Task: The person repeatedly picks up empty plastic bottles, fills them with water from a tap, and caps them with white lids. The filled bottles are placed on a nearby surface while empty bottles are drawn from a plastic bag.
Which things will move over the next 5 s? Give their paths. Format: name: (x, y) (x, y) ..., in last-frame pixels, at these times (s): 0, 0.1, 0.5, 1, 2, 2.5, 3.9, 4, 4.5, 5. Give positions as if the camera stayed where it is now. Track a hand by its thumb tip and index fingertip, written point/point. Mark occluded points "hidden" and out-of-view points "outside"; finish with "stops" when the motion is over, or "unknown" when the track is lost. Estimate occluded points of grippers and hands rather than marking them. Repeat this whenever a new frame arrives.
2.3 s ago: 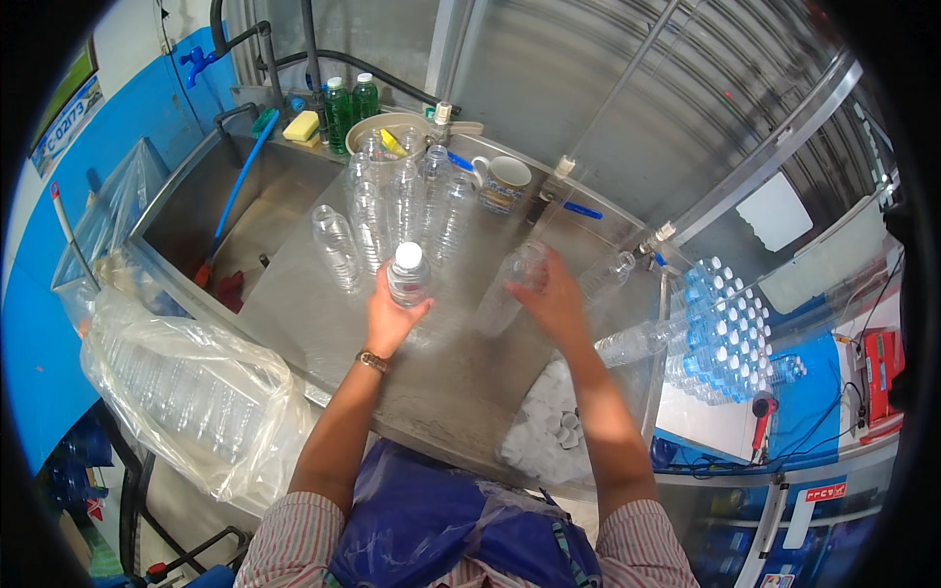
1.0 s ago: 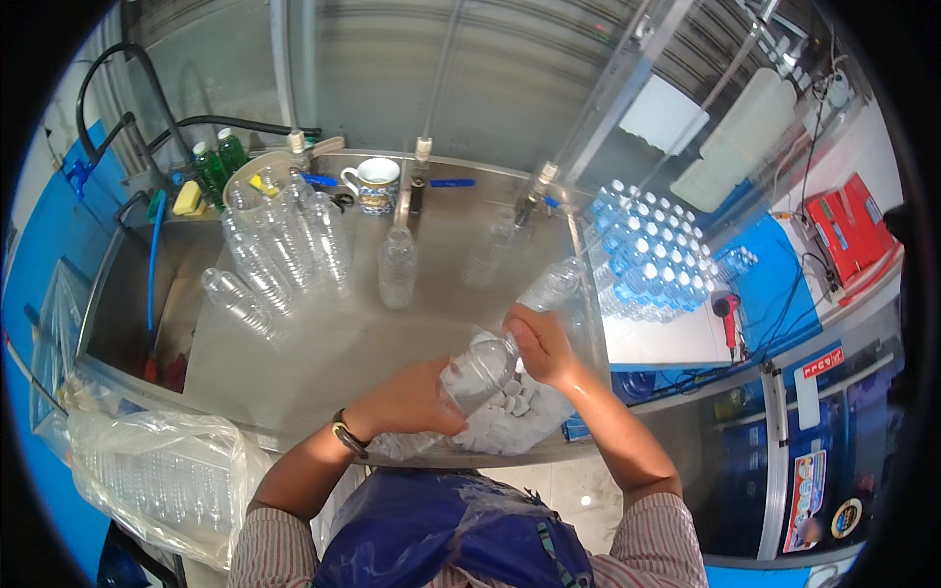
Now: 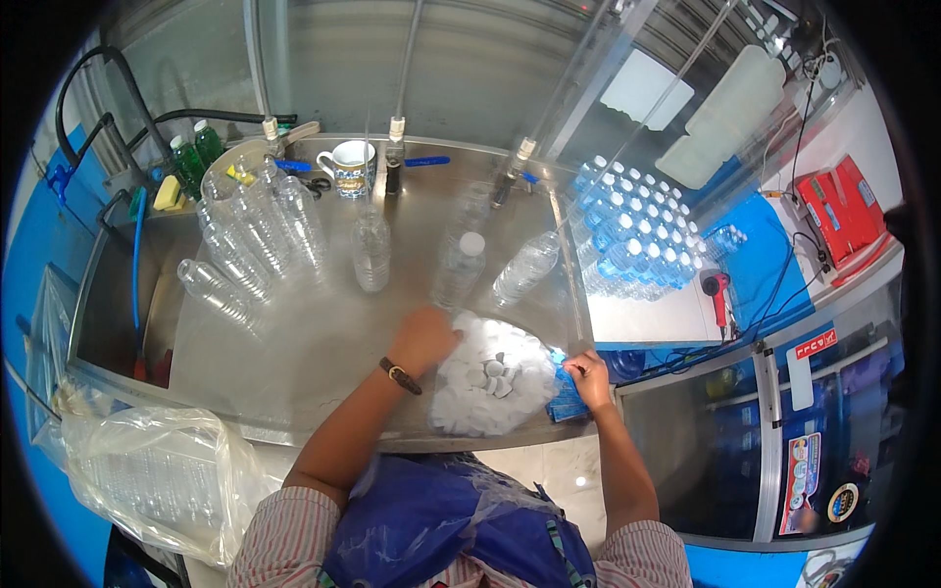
clear plastic bottle: (460, 270) (460, 270) (460, 270) (472, 256) (512, 283) (699, 295) hidden hidden hidden hidden
blue label sleeve: (559, 362) (560, 362) (500, 330) (481, 247) (517, 289) (699, 297) hidden hidden hidden hidden
left hand: (456, 336)/(440, 312) (477, 352)/(466, 334) (501, 329)/(504, 323) (476, 281)/(453, 223) (498, 310)/(490, 263) (508, 322)/(516, 306) (456, 298)/(443, 267) (499, 306)/(486, 260) (525, 291)/(503, 247) (517, 295)/(502, 250)
right hand: (567, 368)/(567, 366) (571, 361)/(571, 358) (507, 325)/(519, 314) (495, 252)/(495, 237) (541, 267)/(547, 247) (703, 278)/(713, 279) (501, 386)/(498, 374) (511, 387)/(508, 375) (469, 391)/(458, 387) (535, 298)/(528, 292)

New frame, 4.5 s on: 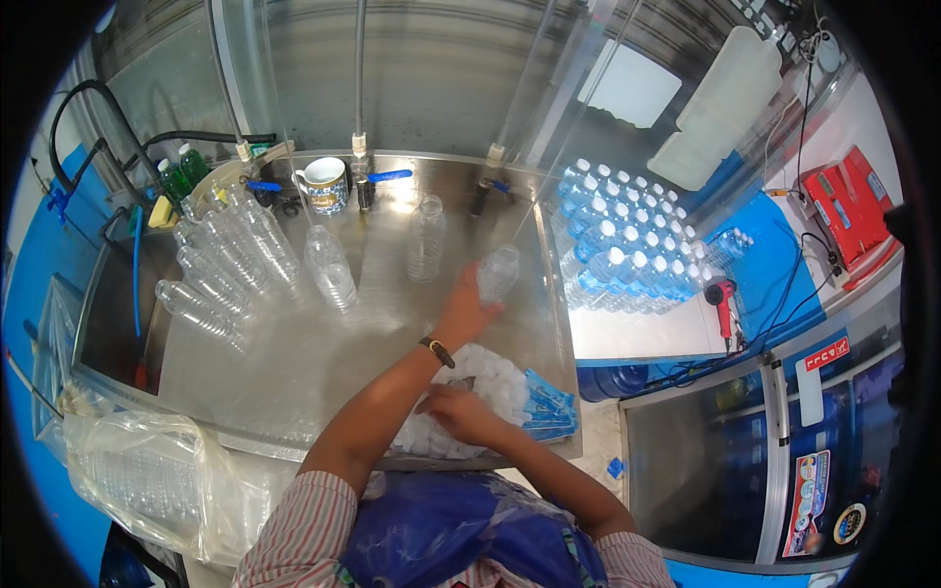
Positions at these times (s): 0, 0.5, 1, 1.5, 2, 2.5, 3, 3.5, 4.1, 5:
clear plastic bottle: (497, 278) (493, 277) (491, 276) (491, 278) (470, 315) (470, 315) (470, 315) (426, 273) stops
clear plastic bottle: (426, 238) (426, 238) (426, 238) (426, 238) (426, 238) (480, 259) (494, 267) (505, 260) (510, 251) (518, 309)
white bottle cap: hidden (513, 316) (504, 304) (494, 293) (484, 282) (486, 293) (485, 293) (426, 247) stops
left hand: (499, 307)/(474, 260) (489, 311)/(472, 264) (483, 313)/(468, 265) (482, 320)/(467, 271) (437, 300)/(413, 259) (462, 285)/(466, 254) (452, 327)/(452, 284) (437, 307)/(411, 270) (430, 303)/(410, 266) (432, 301)/(408, 263)
right hand: (434, 410)/(422, 406) (510, 313)/(504, 307) (487, 288)/(480, 278) (486, 280)/(477, 274) (487, 278)/(474, 274) (491, 304)/(488, 274) (503, 283)/(523, 246) (505, 266)/(522, 228) (507, 259)/(532, 225) (516, 278)/(488, 293)

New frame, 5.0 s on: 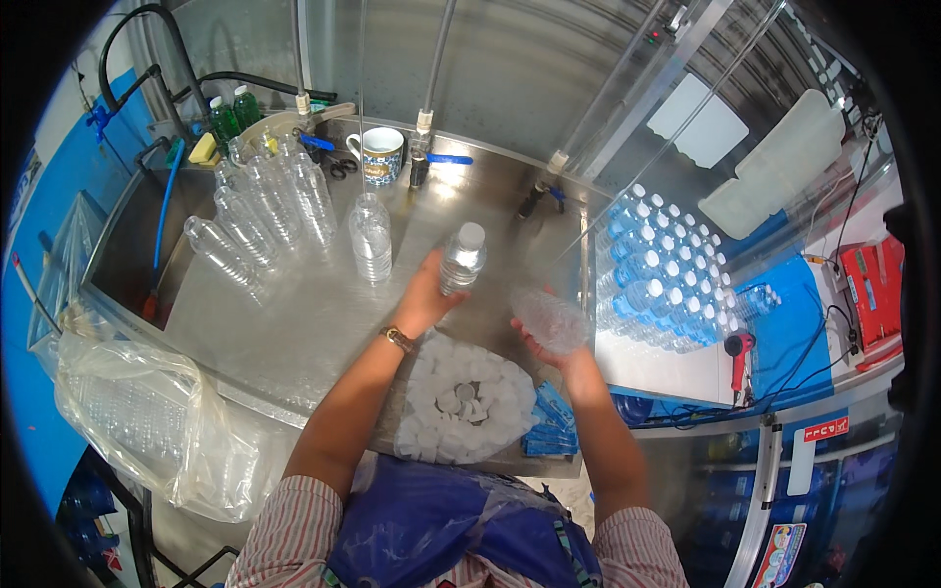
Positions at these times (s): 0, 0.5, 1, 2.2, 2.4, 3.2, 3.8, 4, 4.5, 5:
clear plastic bottle: (462, 262) (461, 260) (479, 287) (527, 357) (509, 295) (479, 280) (491, 262) (487, 263) (534, 314) (721, 370)
clear plastic bottle: (548, 319) (544, 315) (528, 286) stops
blue label sleeve: hidden hidden hidden hidden hidden (509, 355) (496, 257) (481, 269) (544, 313) (723, 370)
white bottle cap: (470, 235) (472, 235) (507, 255) (574, 344) (533, 270) (495, 253) (496, 249) (497, 247) (594, 298) (742, 357)
left hand: (465, 293)/(450, 250) (466, 294)/(447, 247) (474, 327)/(462, 283) (491, 389)/(490, 335) (499, 330)/(481, 275) (507, 347)/(512, 339) (494, 281)/(481, 222) (494, 291)/(479, 230) (464, 331)/(453, 274) (443, 375)/(452, 355)
right hand: (553, 288)/(522, 297) (556, 286)/(553, 275) (540, 285)/(576, 257) (576, 322)/(564, 327) (562, 368)/(561, 360) (517, 337)/(525, 322) (512, 262)/(511, 244) (489, 261)/(492, 238) (581, 305)/(586, 286) (732, 355)/(743, 351)

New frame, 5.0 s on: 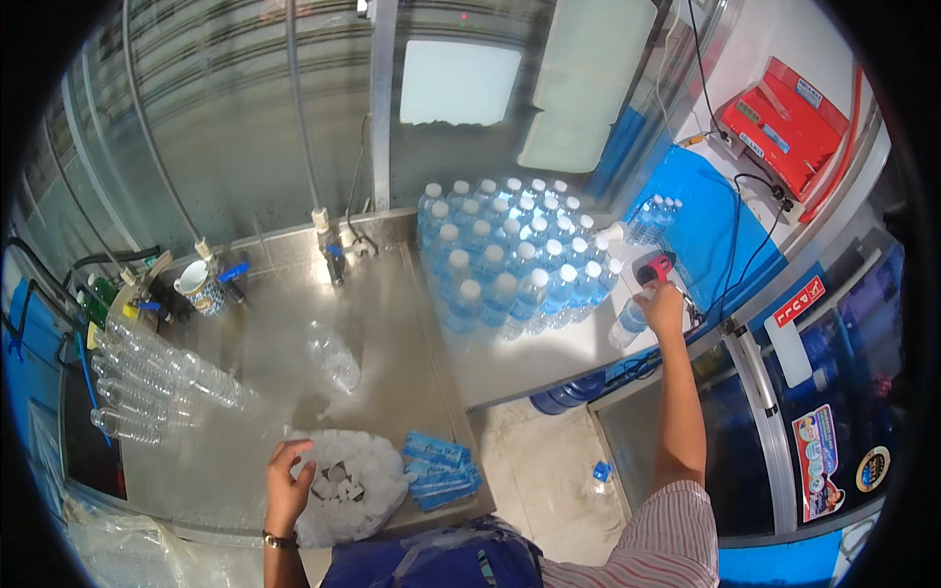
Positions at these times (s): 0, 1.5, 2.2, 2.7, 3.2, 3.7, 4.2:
clear plastic bottle: (129, 428) (129, 428) (129, 428) (167, 387) (193, 335) stops
white bottle cap: hidden hidden hidden (350, 462) (301, 460) (264, 456) (283, 398)
left hand: (311, 466)/(309, 446) (306, 456)/(306, 441) (168, 460)/(144, 446) (202, 435)/(170, 418) (218, 364)/(191, 347) (168, 453)/(163, 432) (234, 402)/(199, 366)
right hand: (635, 296)/(647, 285) (366, 456)/(352, 453) (366, 462)/(362, 453) (354, 459)/(340, 453) (302, 497)/(291, 494) (263, 456)/(256, 451) (279, 400)/(275, 387)

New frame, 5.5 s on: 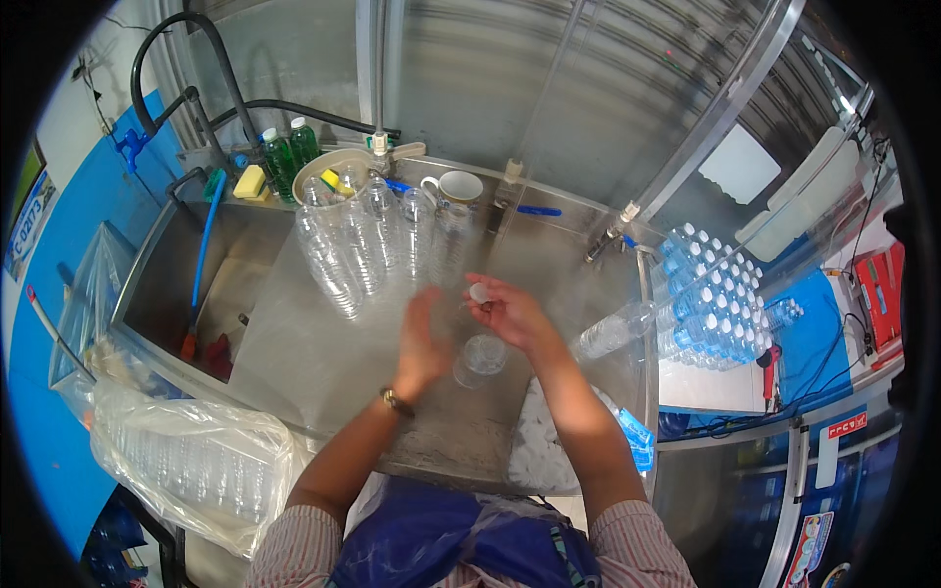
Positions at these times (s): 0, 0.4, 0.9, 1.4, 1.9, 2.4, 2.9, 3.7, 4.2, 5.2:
clear plastic bottle: (479, 360) (479, 360) (479, 360) (463, 355) (385, 325) (385, 325) (386, 325) (475, 381) (543, 443) (555, 308)
clear plastic bottle: (454, 244) (476, 263) (483, 287) (489, 275) (485, 269) (483, 333) (509, 328) (477, 295) stops
white bottle cap: (479, 293) (494, 343) (488, 352) (481, 337) (399, 299) (399, 299) (398, 300) (504, 323) (526, 306) (555, 283)
left hand: (456, 333)/(439, 284) (471, 280)/(463, 233) (480, 307)/(468, 255) (472, 377)/(449, 329) (416, 340)/(390, 308) (415, 341)/(391, 310) (417, 341)/(383, 306) (483, 429)/(490, 385) (520, 466)/(545, 444) (555, 335)/(535, 289)
right hand: (482, 294)/(469, 275) (498, 353)/(486, 323) (489, 347)/(494, 309) (478, 283)/(501, 234) (477, 287)/(501, 243) (490, 283)/(483, 281) (515, 288)/(491, 296) (518, 328)/(494, 309) (596, 378)/(588, 378) (623, 421)/(623, 411)

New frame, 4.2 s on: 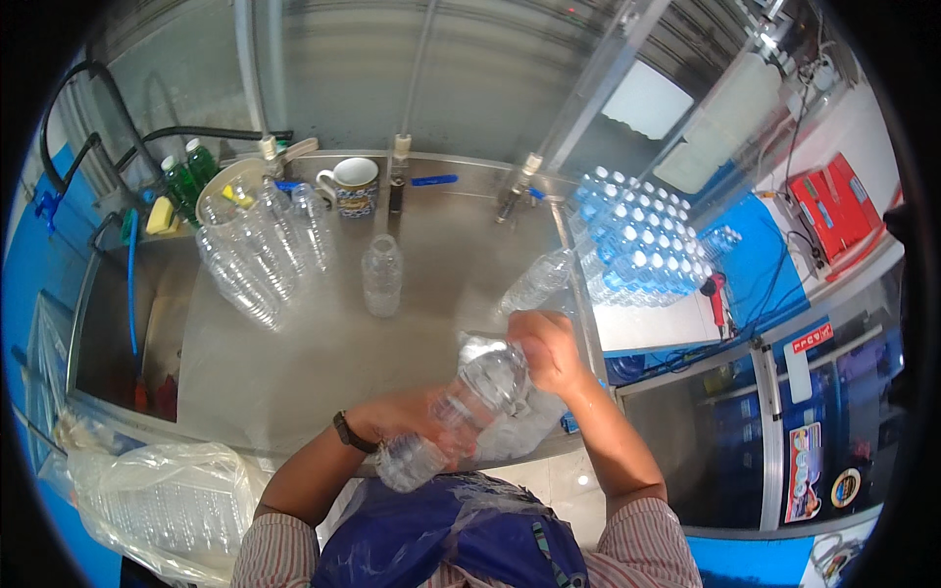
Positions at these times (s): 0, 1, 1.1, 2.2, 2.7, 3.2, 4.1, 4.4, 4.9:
clear plastic bottle: (456, 416) (467, 274) (469, 276) (459, 273) (466, 271) (667, 328) (680, 234) hidden hidden
blue label sleeve: hidden (567, 378) (566, 378) (514, 248) (468, 282) (651, 326) hidden hidden hidden
white bottle cap: (433, 278) (466, 250) (468, 253) (485, 250) (485, 252) (689, 299) hidden hidden hidden
left hand: (455, 443)/(482, 415) (477, 302)/(447, 260) (474, 303)/(446, 261) (484, 295)/(458, 251) (478, 303)/(455, 246) (540, 373)/(550, 354) (587, 369)/(588, 353) (589, 371)/(590, 356) (495, 396)/(497, 383)
right hand: (513, 337)/(507, 339) (571, 374)/(568, 365) (572, 373)/(569, 363) (526, 274)/(525, 261) (472, 263)/(482, 245) (675, 296)/(678, 295) (671, 224)/(678, 223) (693, 215)/(695, 206) (513, 385)/(503, 375)

